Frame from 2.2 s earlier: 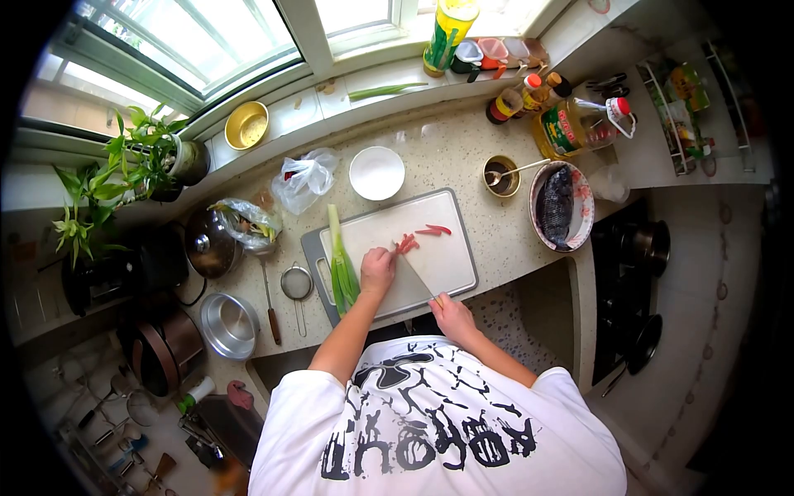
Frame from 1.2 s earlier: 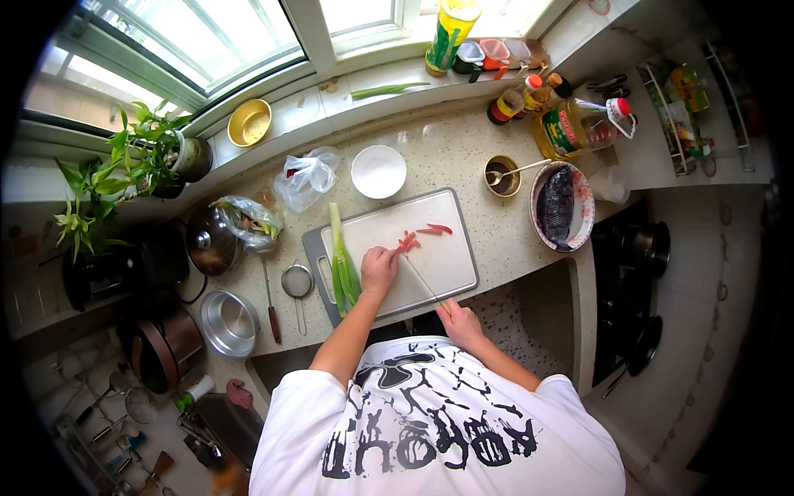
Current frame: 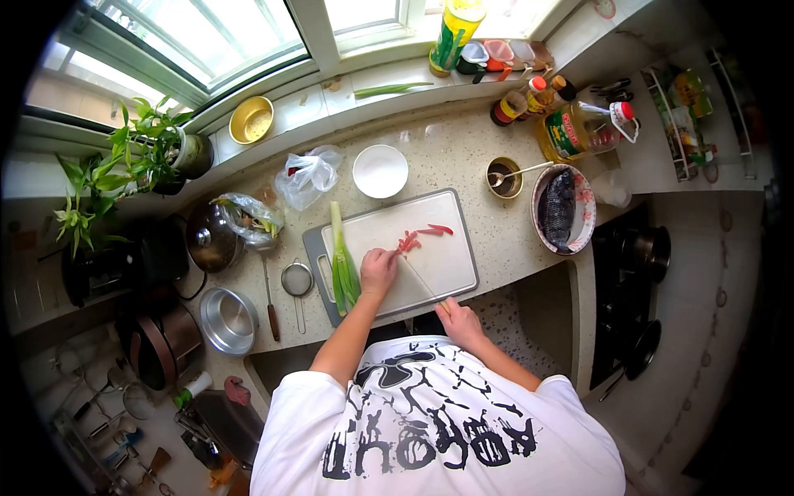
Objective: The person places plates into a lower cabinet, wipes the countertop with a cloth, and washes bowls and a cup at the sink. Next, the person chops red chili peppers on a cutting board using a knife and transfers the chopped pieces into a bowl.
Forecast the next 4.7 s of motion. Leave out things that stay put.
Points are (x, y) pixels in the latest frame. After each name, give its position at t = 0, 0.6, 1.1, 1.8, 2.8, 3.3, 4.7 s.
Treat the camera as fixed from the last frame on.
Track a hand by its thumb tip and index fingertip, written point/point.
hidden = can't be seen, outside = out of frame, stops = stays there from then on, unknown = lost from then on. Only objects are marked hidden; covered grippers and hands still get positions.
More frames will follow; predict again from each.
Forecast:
cleaver with wooden handle: (423, 281) (423, 281) (419, 275) (442, 269) (475, 277) (470, 278) (423, 280)
pair of red chili peppers: (437, 231) (437, 231) (437, 231) (437, 231) (453, 227) (443, 216) (395, 262)
left hand: (394, 256)/(393, 253) (395, 254)/(394, 253) (395, 256)/(393, 254) (377, 235)/(376, 228) (451, 227)/(447, 225) (442, 219)/(437, 218) (393, 269)/(393, 264)
right hand: (436, 308)/(449, 311) (436, 309)/(448, 312) (435, 304)/(445, 304) (461, 306)/(474, 301) (487, 314)/(500, 312) (483, 316)/(496, 314) (440, 311)/(452, 312)

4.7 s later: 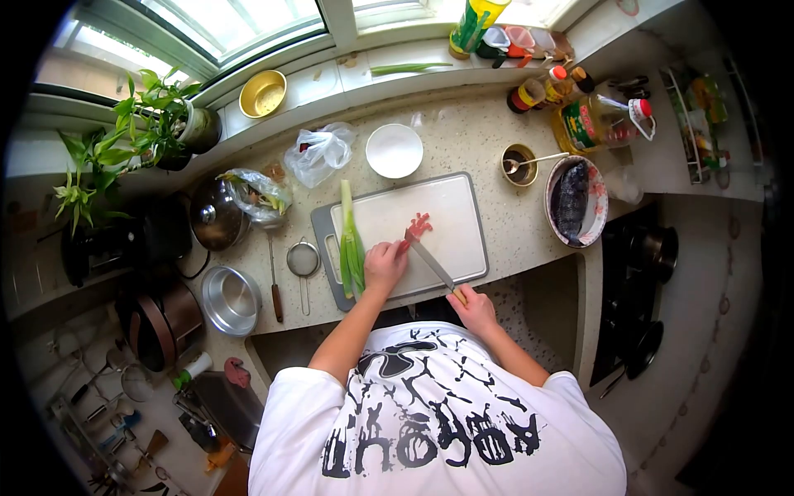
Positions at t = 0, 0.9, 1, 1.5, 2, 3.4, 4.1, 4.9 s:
right hand: (449, 297)/(462, 298) (452, 295)/(463, 297) (452, 295)/(463, 298) (449, 293)/(461, 296) (438, 285)/(452, 288) (450, 295)/(463, 298) (437, 284)/(450, 288) (450, 286)/(461, 290)

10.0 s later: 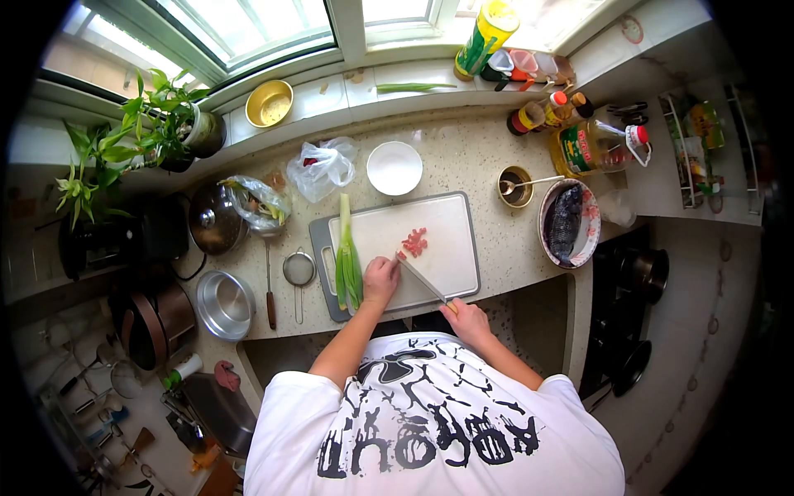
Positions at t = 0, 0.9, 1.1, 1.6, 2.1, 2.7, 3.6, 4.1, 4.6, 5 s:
cleaver with wooden handle: (424, 280) (422, 274) (423, 274) (427, 276) (427, 283) (415, 270) (425, 275) (426, 281) (417, 272) (431, 262)
right hand: (441, 308)/(455, 313) (441, 298)/(454, 304) (441, 298)/(454, 305) (447, 303)/(458, 309) (443, 310)/(456, 315) (431, 297)/(445, 301) (443, 303)/(455, 309) (444, 307)/(456, 314) (434, 300)/(447, 304) (447, 288)/(458, 297)

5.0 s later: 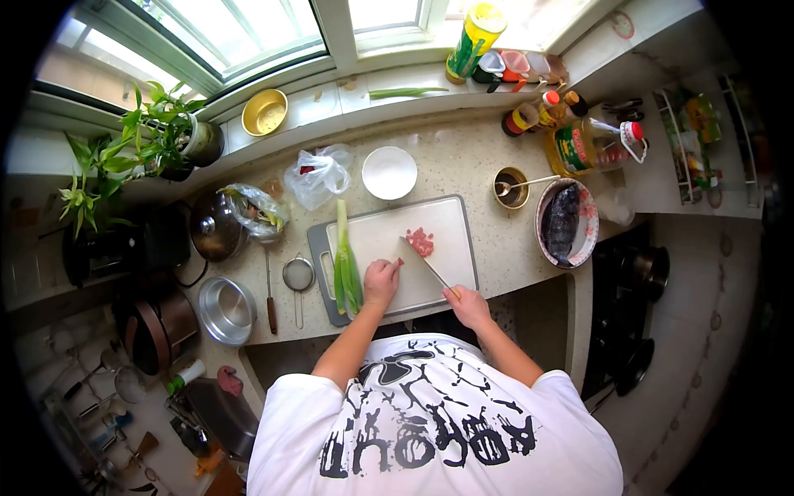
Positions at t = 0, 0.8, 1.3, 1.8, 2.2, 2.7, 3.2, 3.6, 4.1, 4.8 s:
cleaver with wooden handle: (428, 265) (424, 283) (424, 283) (420, 280) (427, 270) (439, 272) (463, 262) (463, 263) (468, 258) (428, 239)
left hand: (398, 267)/(398, 265) (400, 265)/(398, 261) (400, 264)/(398, 262) (400, 264)/(400, 261) (402, 262)/(400, 261) (402, 256)/(401, 251) (401, 259)/(399, 252) (402, 255)/(400, 253) (406, 248)/(403, 244) (443, 288)/(436, 293)
right hand: (444, 291)/(456, 299) (441, 310)/(454, 317) (442, 311)/(455, 318) (439, 308)/(451, 314) (445, 299)/(452, 306) (455, 304)/(469, 304) (474, 300)/(490, 301) (474, 301)/(490, 302) (476, 295)/(484, 298) (433, 301)/(443, 284)

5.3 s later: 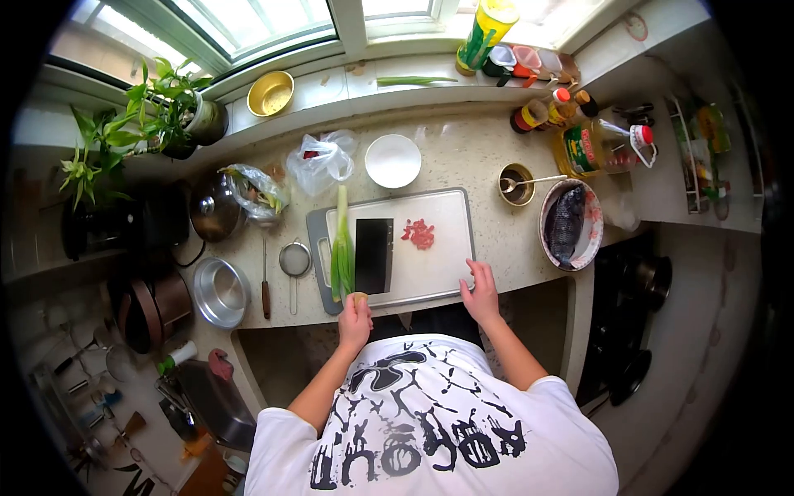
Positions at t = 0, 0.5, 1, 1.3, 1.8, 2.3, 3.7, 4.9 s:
cleaver with wooden handle: (373, 258) (381, 255) (397, 251) (403, 250) (397, 250) (380, 194) (371, 192) (404, 267)
chopped red chili pieces: (418, 233) (418, 233) (415, 235) (411, 238) (403, 237) (387, 177) (392, 163) (392, 163)
left hand: (363, 299)/(365, 299) (385, 292)/(388, 296) (398, 285)/(402, 291) (404, 285)/(407, 289) (398, 288)/(405, 292) (384, 237)/(387, 243) (374, 241)/(368, 244) (403, 302)/(405, 305)
right hand: (463, 284)/(468, 263) (440, 246)/(435, 213) (425, 241)/(417, 218) (423, 244)/(412, 221) (416, 244)/(405, 219) (399, 183)/(389, 156) (432, 194)/(433, 184) (419, 253)/(418, 248)

